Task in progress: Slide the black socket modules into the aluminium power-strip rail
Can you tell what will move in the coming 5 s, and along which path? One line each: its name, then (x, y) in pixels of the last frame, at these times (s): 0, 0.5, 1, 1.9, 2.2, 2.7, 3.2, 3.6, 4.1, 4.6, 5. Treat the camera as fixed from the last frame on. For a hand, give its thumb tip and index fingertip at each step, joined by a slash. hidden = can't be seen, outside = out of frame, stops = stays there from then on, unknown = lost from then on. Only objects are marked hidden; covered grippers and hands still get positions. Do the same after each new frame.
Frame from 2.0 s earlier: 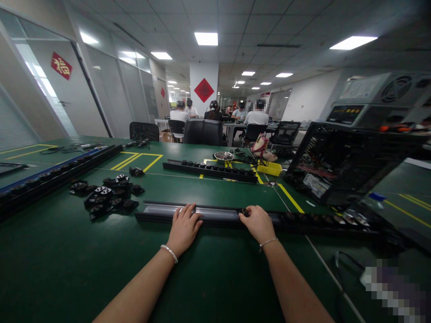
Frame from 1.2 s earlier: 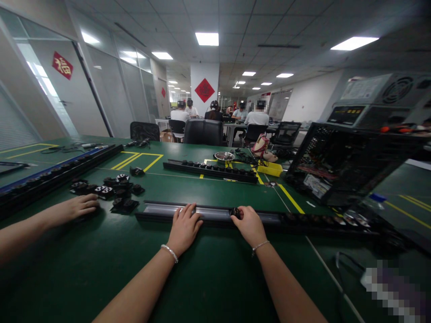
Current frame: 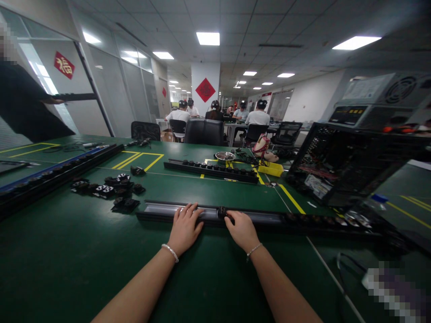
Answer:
black socket module: (222, 213) (217, 213) (214, 213) (207, 211) (205, 210) (200, 209) (197, 209) (192, 208) (186, 207) (182, 206) (178, 206)
left hand: (201, 222)/(204, 211) (203, 226)/(208, 213) (208, 231)/(215, 213) (210, 231)/(214, 211) (214, 230)/(213, 210) (210, 222)/(208, 209) (207, 220)/(206, 208) (199, 215)/(200, 207) (192, 213)/(194, 206) (188, 212)/(190, 205) (184, 211)/(186, 204)
right hand: (227, 216)/(225, 213) (224, 219)/(221, 213) (224, 222)/(218, 213) (219, 226)/(212, 215) (219, 225)/(214, 215) (220, 224)/(216, 220) (220, 223)/(217, 220) (221, 223)/(217, 220) (222, 222)/(221, 220) stops

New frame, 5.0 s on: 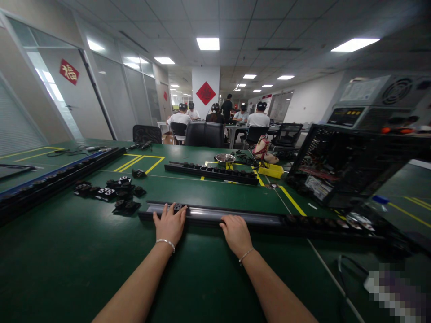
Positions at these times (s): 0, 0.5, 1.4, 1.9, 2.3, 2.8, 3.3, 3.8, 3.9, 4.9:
black socket module: (178, 208) (172, 207) (163, 206) (156, 206) (152, 206) (148, 206) (144, 206) (140, 206) (139, 205) (116, 210)
left hand: (184, 213)/(186, 207) (177, 211)/(178, 205) (169, 209)/(170, 204) (163, 208)/(163, 204) (159, 207)/(159, 203) (155, 206)/(155, 203) (150, 205)/(153, 203) (147, 204)/(150, 202) (144, 203)/(148, 202) (124, 208)/(122, 206)

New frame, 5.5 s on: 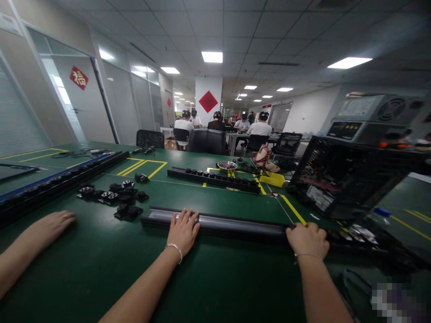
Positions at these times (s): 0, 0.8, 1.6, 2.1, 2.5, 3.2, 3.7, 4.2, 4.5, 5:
black socket module: (294, 229) (289, 229) (278, 226) (270, 225) (265, 225) (259, 224) (254, 224) (251, 224) (249, 224) (247, 224)
right hand: (291, 227)/(296, 227) (286, 226)/(289, 225) (274, 224)/(278, 225) (267, 223)/(271, 225) (261, 223)/(266, 226) (254, 223)/(259, 226) (249, 222)/(253, 224) (246, 222)/(250, 222) (244, 222)/(249, 222) (243, 222)/(247, 220)

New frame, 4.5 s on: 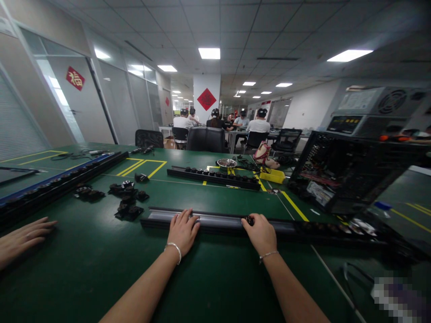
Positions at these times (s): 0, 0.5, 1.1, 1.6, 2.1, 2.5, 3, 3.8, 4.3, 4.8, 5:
black socket module: (249, 221) (247, 221) (243, 221) (238, 221) (233, 221) (230, 221) (227, 221) (221, 220) (216, 219) (209, 218) (207, 217)
left hand: (197, 223)/(198, 218) (197, 224)/(198, 218) (197, 224)/(198, 218) (197, 224)/(198, 218) (197, 224)/(198, 218) (197, 224)/(198, 218) (197, 223)/(198, 217) (197, 224)/(197, 214) (205, 234)/(210, 217) (208, 238)/(214, 221) (209, 237)/(214, 220)
right hand: (244, 219)/(249, 218) (242, 219)/(247, 217) (240, 220)/(242, 216) (237, 222)/(238, 216) (233, 224)/(233, 217) (231, 226)/(230, 218) (230, 226)/(231, 223) (225, 231)/(224, 223) (226, 231)/(218, 224) (223, 237)/(213, 224) (221, 238)/(211, 226)

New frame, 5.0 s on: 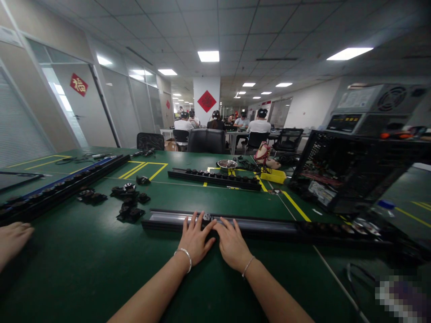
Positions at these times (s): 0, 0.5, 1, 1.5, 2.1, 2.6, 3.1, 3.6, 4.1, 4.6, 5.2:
black socket module: (207, 218) (205, 217) (202, 217) (195, 216) (181, 214) (169, 212) (157, 212) (152, 211) (141, 211) (115, 217) (114, 221)
left hand: (210, 238)/(215, 221) (211, 234)/(212, 220) (210, 232)/(210, 218) (201, 224)/(202, 216) (187, 219)/(189, 213) (175, 216)/(176, 211) (164, 215)/(165, 210) (157, 213)/(159, 208) (148, 210)/(151, 207) (121, 215)/(118, 216) (157, 213)/(152, 201)
right hand: (222, 239)/(211, 227) (230, 234)/(227, 221) (230, 233)/(229, 229) (230, 231)/(229, 228) (231, 230)/(229, 228) (231, 230)/(229, 228) (230, 231)/(229, 228) (264, 219)/(266, 214) (303, 228)/(309, 223) stops

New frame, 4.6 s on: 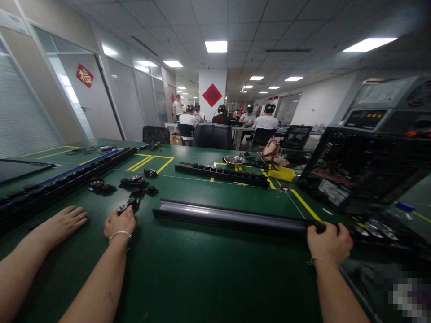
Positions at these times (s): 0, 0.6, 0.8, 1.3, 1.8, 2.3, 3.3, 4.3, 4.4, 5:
black socket module: (319, 228) (317, 228) (316, 227) (311, 226) (300, 223) (296, 222) (280, 220) (269, 219) (268, 219) (264, 218)
left hand: (131, 206)/(127, 207) (166, 205)/(162, 194) (186, 215)/(185, 202) (187, 216)/(187, 206) (187, 216)/(187, 211) (186, 215)/(186, 204) (190, 220)/(192, 209) stops
right hand: (314, 226)/(321, 223) (313, 225)/(319, 224) (313, 224)/(318, 225) (305, 223)/(311, 223) (294, 221)/(299, 219) (291, 221)/(298, 216) (274, 218)/(278, 214) (263, 217)/(268, 213) (262, 217)/(267, 213) (258, 218)/(262, 213)

